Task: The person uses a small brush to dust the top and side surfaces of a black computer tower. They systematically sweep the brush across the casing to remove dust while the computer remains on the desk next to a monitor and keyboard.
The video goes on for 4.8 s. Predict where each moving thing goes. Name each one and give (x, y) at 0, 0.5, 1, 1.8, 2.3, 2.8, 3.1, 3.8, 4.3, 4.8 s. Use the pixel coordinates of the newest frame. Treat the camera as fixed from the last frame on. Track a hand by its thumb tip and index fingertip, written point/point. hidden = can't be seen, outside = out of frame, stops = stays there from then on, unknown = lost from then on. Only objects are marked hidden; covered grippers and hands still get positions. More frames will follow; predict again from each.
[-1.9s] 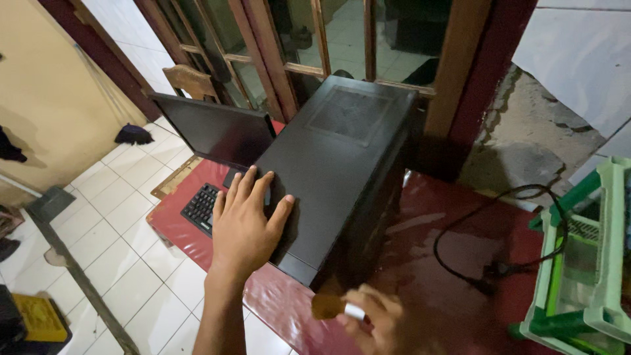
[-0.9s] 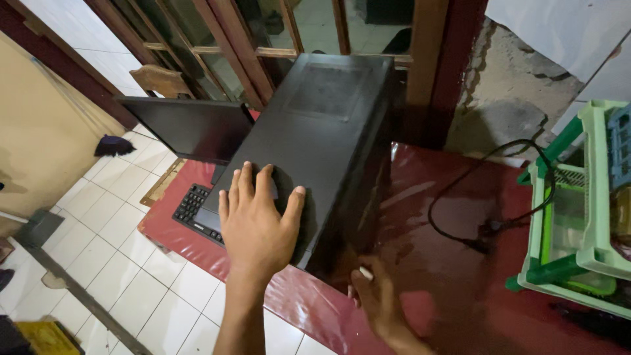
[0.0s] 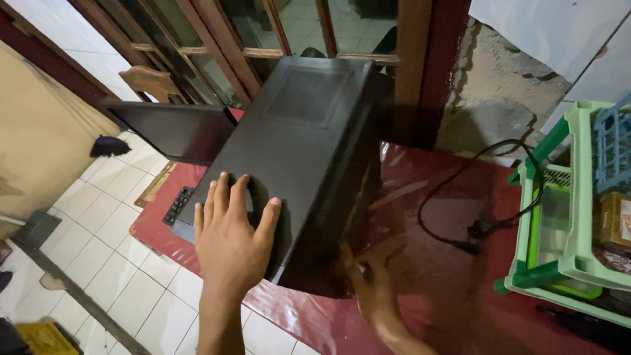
small brush with golden bristles: (353, 260) (351, 241) (345, 225) (368, 146) (362, 146) (356, 157) (373, 101) (365, 116) (374, 106) (377, 106)
left hand: (275, 201)/(243, 178) (274, 201)/(242, 177) (272, 200)/(239, 176) (272, 199)/(239, 175) (272, 198)/(238, 173) (273, 195)/(242, 171) (283, 189)/(253, 165) stops
right hand: (349, 266)/(351, 270) (351, 252)/(349, 250) (346, 233)/(347, 224) (366, 150)/(366, 145) (362, 151)/(358, 144) (359, 161)/(352, 154) (372, 103)/(375, 97) (369, 115)/(364, 115) (378, 105)/(374, 108) (383, 104)/(377, 106)

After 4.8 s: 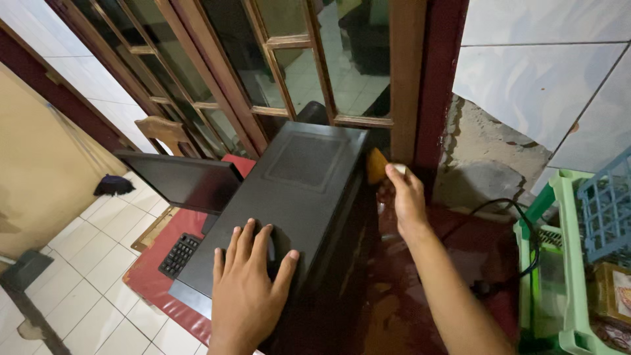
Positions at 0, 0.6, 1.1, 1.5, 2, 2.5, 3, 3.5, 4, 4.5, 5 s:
small brush with golden bristles: (385, 169) (389, 188) (396, 191) (387, 238) (385, 232) (383, 231) (378, 229) (375, 232) (367, 237) (361, 247) (354, 257)
right hand: (391, 168)/(385, 168) (391, 189)/(385, 190) (400, 192)/(393, 194) (390, 235)/(392, 240) (388, 234)/(383, 231) (391, 235)/(384, 229) (386, 234)/(390, 228) (377, 239)/(377, 236) (371, 244)/(368, 242) (363, 252)/(359, 254) (355, 260)/(352, 266)

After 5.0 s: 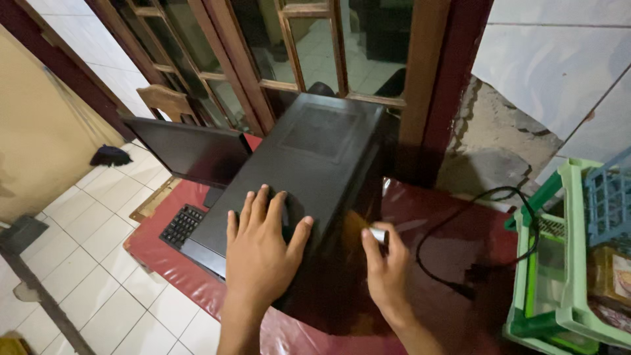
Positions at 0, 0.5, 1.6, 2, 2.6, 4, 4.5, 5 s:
small brush with golden bristles: (365, 230) (356, 233) (332, 272) (331, 299) (331, 312) (367, 295) (362, 284) (368, 283)
right hand: (366, 232)/(362, 238) (356, 230)/(355, 236) (340, 279)/(336, 269) (327, 308)/(332, 302) (328, 310)/(335, 308) (367, 296)/(370, 300) (370, 275)/(367, 276) (378, 280)/(373, 276)

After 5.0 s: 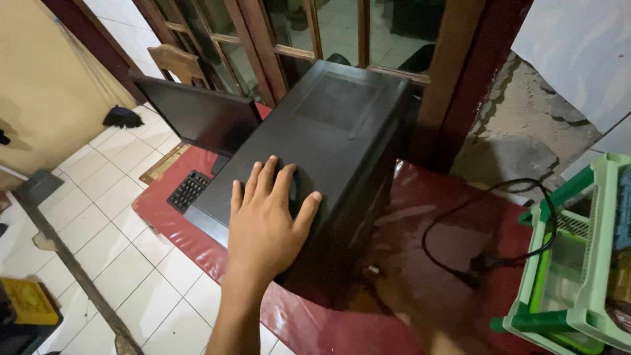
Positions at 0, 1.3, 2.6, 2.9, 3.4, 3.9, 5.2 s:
small brush with golden bristles: (366, 268) (401, 182) (383, 200) (378, 211) (370, 222) (360, 247) (337, 257)
right hand: (376, 266)/(372, 261) (402, 171)/(396, 180) (382, 205)/(381, 201) (377, 216)/(375, 214) (370, 223)/(370, 220) (358, 254)/(357, 248) (339, 268)/(339, 253)

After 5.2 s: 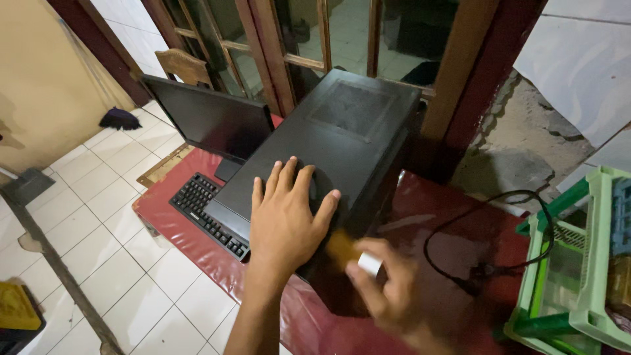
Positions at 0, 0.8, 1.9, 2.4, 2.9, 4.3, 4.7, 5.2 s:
small brush with golden bristles: (355, 255) (342, 287) outside (160, 330) (180, 296) (214, 255) (211, 250) (209, 244)
left hand: (335, 195)/(308, 166) (342, 306)/(349, 268) outside/(254, 336) (157, 352)/(175, 322) (180, 301)/(188, 279) (213, 252)/(212, 253) (212, 248)/(213, 246) (218, 250)/(214, 245)
right hand: (357, 265)/(357, 251) (341, 302)/(327, 280) (203, 342)/(190, 343) outside (214, 224)/(228, 211) (216, 138)/(233, 143) (232, 156)/(244, 162) (230, 159)/(241, 161)

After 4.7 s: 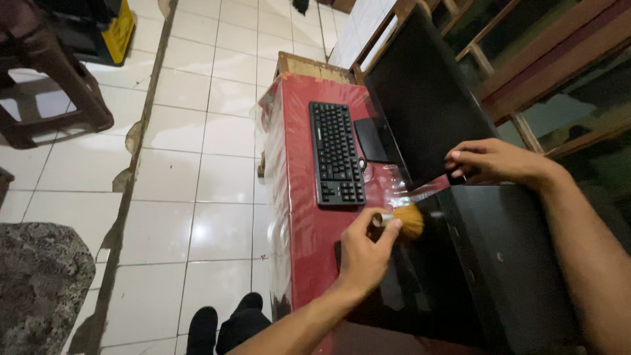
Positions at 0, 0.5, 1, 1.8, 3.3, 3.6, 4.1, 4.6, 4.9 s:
small brush with golden bristles: (398, 221) (421, 221) (451, 268) (381, 239) (352, 245) (331, 259) (336, 256) (378, 266) (368, 269)
left hand: (406, 223)/(399, 218) (428, 237)/(420, 226) (448, 291)/(440, 274) (386, 230)/(378, 236) (352, 245)/(349, 251) (330, 250)/(324, 256) (341, 256)/(332, 263) (381, 274)/(372, 275) (372, 263)/(361, 270)
right hand: (455, 155)/(447, 166) (451, 157)/(444, 163) (450, 157)/(444, 162) (450, 157)/(445, 164) (450, 156)/(448, 163) (451, 159)/(448, 166) (450, 159)/(448, 164) (447, 161)/(447, 161) (436, 168)/(434, 163)

